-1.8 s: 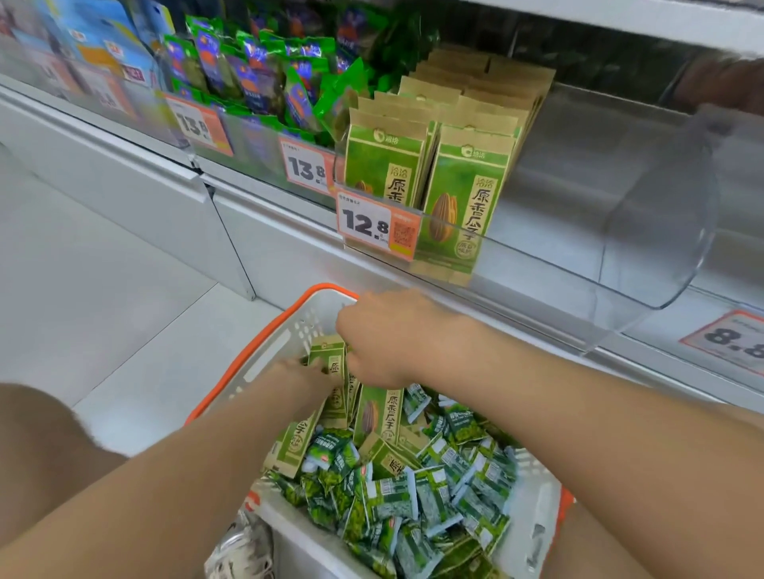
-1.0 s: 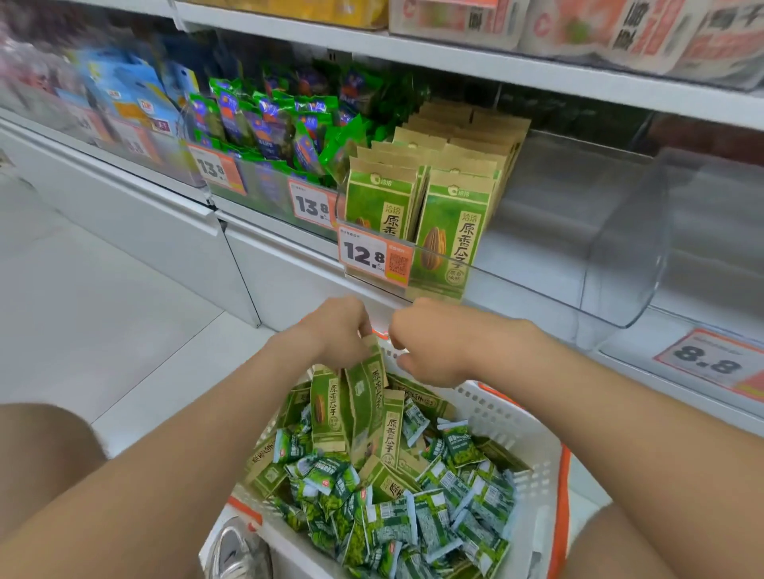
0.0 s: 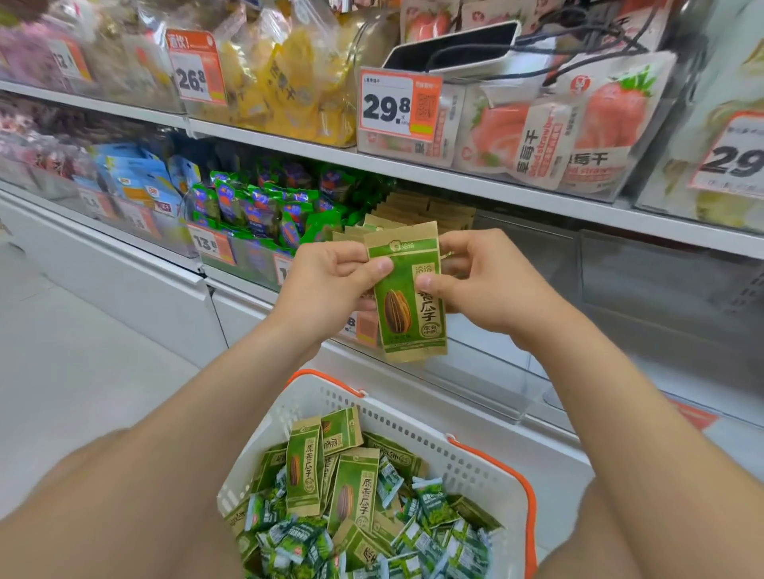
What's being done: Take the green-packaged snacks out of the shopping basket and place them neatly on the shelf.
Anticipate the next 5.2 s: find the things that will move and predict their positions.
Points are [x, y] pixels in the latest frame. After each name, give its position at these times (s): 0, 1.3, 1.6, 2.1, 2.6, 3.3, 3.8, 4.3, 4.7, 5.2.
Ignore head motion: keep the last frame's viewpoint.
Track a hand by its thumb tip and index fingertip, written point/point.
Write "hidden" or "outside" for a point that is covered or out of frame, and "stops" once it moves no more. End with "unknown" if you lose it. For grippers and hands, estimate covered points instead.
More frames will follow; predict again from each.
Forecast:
green sunflower seed packet: [408, 293] [402, 308] [402, 308] [402, 308] [402, 308] [402, 308] [402, 308] hidden hidden hidden
green sunflower seed packet: [339, 431] [339, 431] [343, 432] [350, 434] [355, 435] [424, 350] [441, 289] [408, 311] [399, 308] [397, 308]
left hand: [386, 262]/[392, 266] [364, 366]/[357, 369] [336, 448]/[330, 453] [345, 436]/[360, 419] [359, 409]/[368, 413] [397, 323]/[401, 308] [362, 275]/[389, 239] [380, 245]/[389, 233] [375, 234]/[389, 234] [369, 294]/[352, 236]
right hand: [419, 278]/[412, 261] [382, 318]/[399, 327] [387, 414]/[399, 416] [389, 421]/[396, 430] [406, 402]/[418, 406] [427, 308]/[433, 303] [439, 299]/[450, 268] [421, 298]/[432, 297] [405, 292]/[416, 297] [422, 315]/[435, 341]

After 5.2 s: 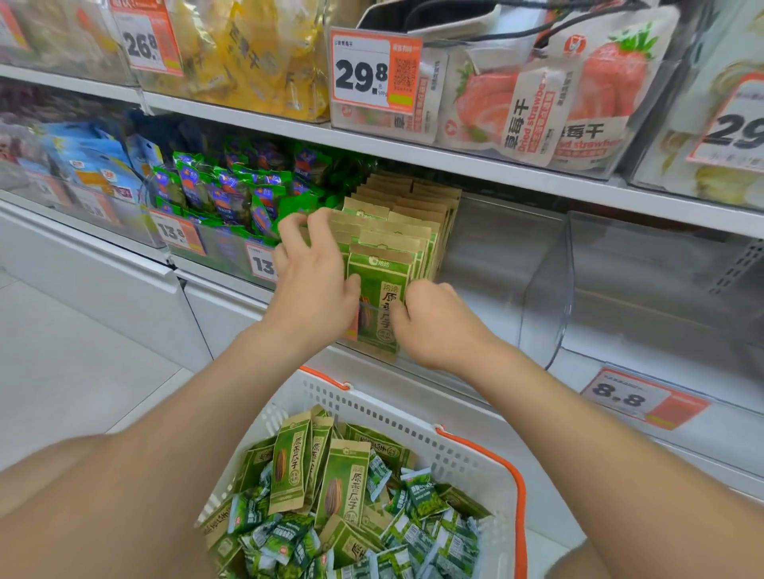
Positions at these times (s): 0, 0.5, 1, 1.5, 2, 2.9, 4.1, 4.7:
green sunflower seed packet: [347, 543] [347, 543] [347, 543] [375, 509] [414, 408] [478, 255] [471, 233] [472, 241]
left hand: [348, 284]/[327, 220] [368, 431]/[362, 430] [317, 529]/[349, 514] [372, 463]/[367, 471] [405, 315]/[397, 332] [433, 294]/[405, 236] [436, 292]/[403, 236] [410, 453]/[399, 451]
right hand: [405, 306]/[419, 333] [394, 395]/[414, 407] [400, 489]/[406, 500] [423, 453]/[430, 458] [406, 355]/[435, 374] [491, 248]/[514, 238] [460, 256]/[500, 245] [409, 354]/[430, 374]

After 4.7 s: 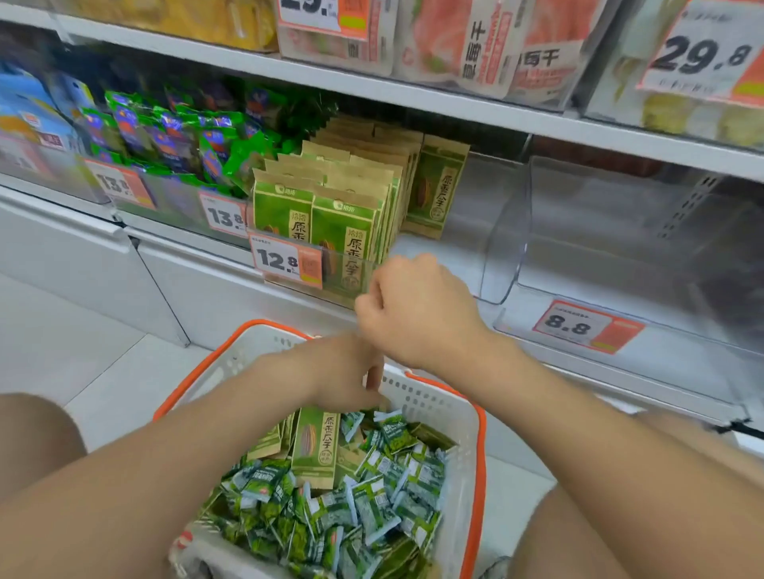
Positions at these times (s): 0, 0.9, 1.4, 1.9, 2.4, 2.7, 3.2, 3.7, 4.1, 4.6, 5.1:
small green pea snack packet: hidden hidden [432, 434] [528, 324] [591, 262] [601, 260] [595, 254] [564, 260] [538, 256] [527, 238] [534, 246]
left hand: [378, 392]/[368, 391] [358, 503]/[381, 491] [438, 419]/[432, 429] [490, 318]/[496, 315] [492, 320]/[518, 300] [523, 319]/[549, 281] [497, 289]/[538, 284] [517, 331]/[528, 338] [547, 277]/[537, 220] [519, 276]/[507, 273] [543, 278]/[528, 249]
right hand: [371, 294]/[392, 312] [445, 458]/[447, 468] [465, 436]/[445, 412] [522, 336]/[526, 314] [596, 250]/[592, 250] [601, 249]/[609, 255] [599, 241]/[602, 238] [561, 247]/[577, 242] [555, 254]/[553, 257] [539, 235]/[585, 203] [558, 247]/[550, 249]

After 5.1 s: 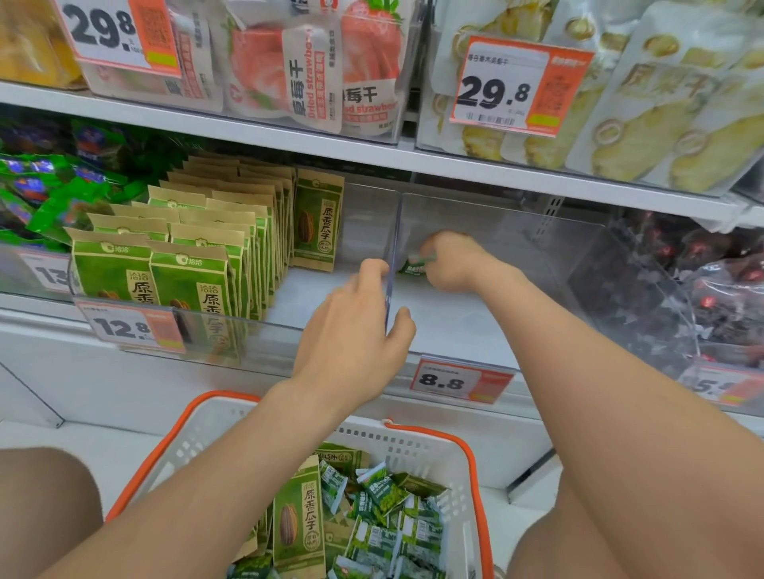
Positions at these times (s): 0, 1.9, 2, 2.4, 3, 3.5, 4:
small green pea snack packet: [415, 265] [420, 289] stops
small green pea snack packet: hidden [421, 474] [424, 468] [467, 387] [448, 281] [418, 259] [413, 258]
left hand: [404, 303]/[389, 275] [406, 443]/[415, 440] [409, 429]/[420, 435] [418, 325]/[459, 364] [404, 304]/[390, 254] [392, 300]/[397, 231] [392, 301]/[396, 231]

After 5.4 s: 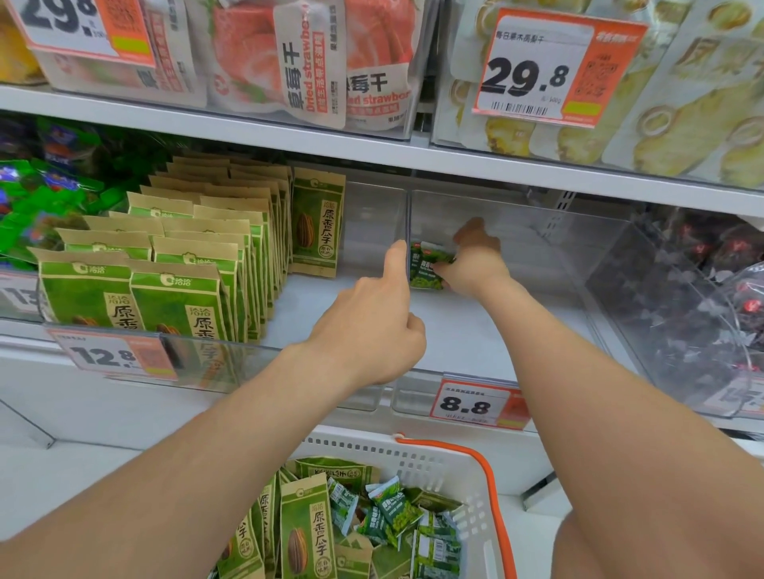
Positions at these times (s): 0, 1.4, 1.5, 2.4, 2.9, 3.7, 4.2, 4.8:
small green pea snack packet: hidden hidden hidden [414, 557] [480, 405] [439, 292] [424, 275] [421, 290]
left hand: [404, 311]/[406, 237] outside outside [428, 578]/[413, 559] [475, 426]/[446, 408] [430, 338]/[420, 279] [417, 341]/[411, 271] [421, 333]/[409, 258]
right hand: [429, 267]/[460, 239] [470, 573]/outside outside [448, 556]/[460, 565] [478, 422]/[485, 409] [431, 300]/[455, 293] [417, 278]/[450, 256] [444, 280]/[447, 289]

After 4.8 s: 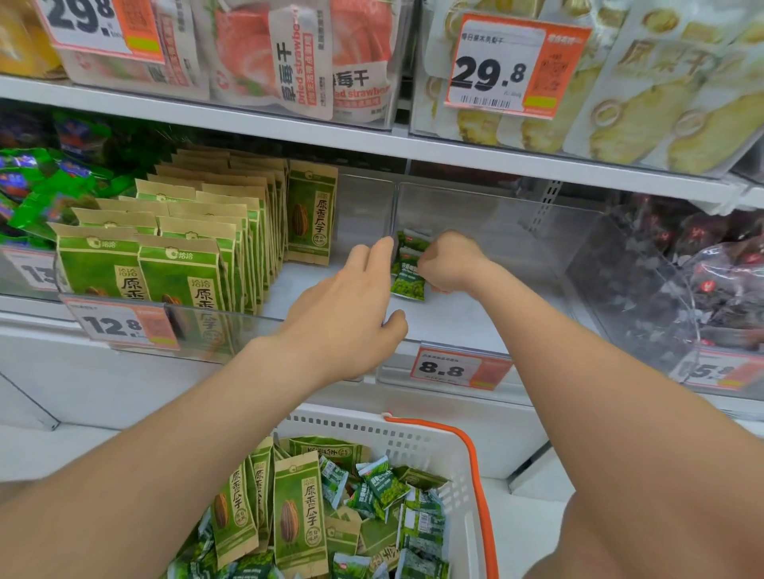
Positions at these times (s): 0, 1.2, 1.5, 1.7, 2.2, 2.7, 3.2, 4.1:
small green pea snack packet: hidden hidden hidden [425, 559] [437, 470] [429, 343] [439, 273] [411, 264]
right hand: [430, 266]/[432, 274] [447, 545]/[462, 549] [451, 525]/[465, 537] [474, 498]/[455, 494] [420, 529]/[462, 452] [445, 335]/[441, 344] [444, 282]/[458, 265] [405, 272]/[424, 262]

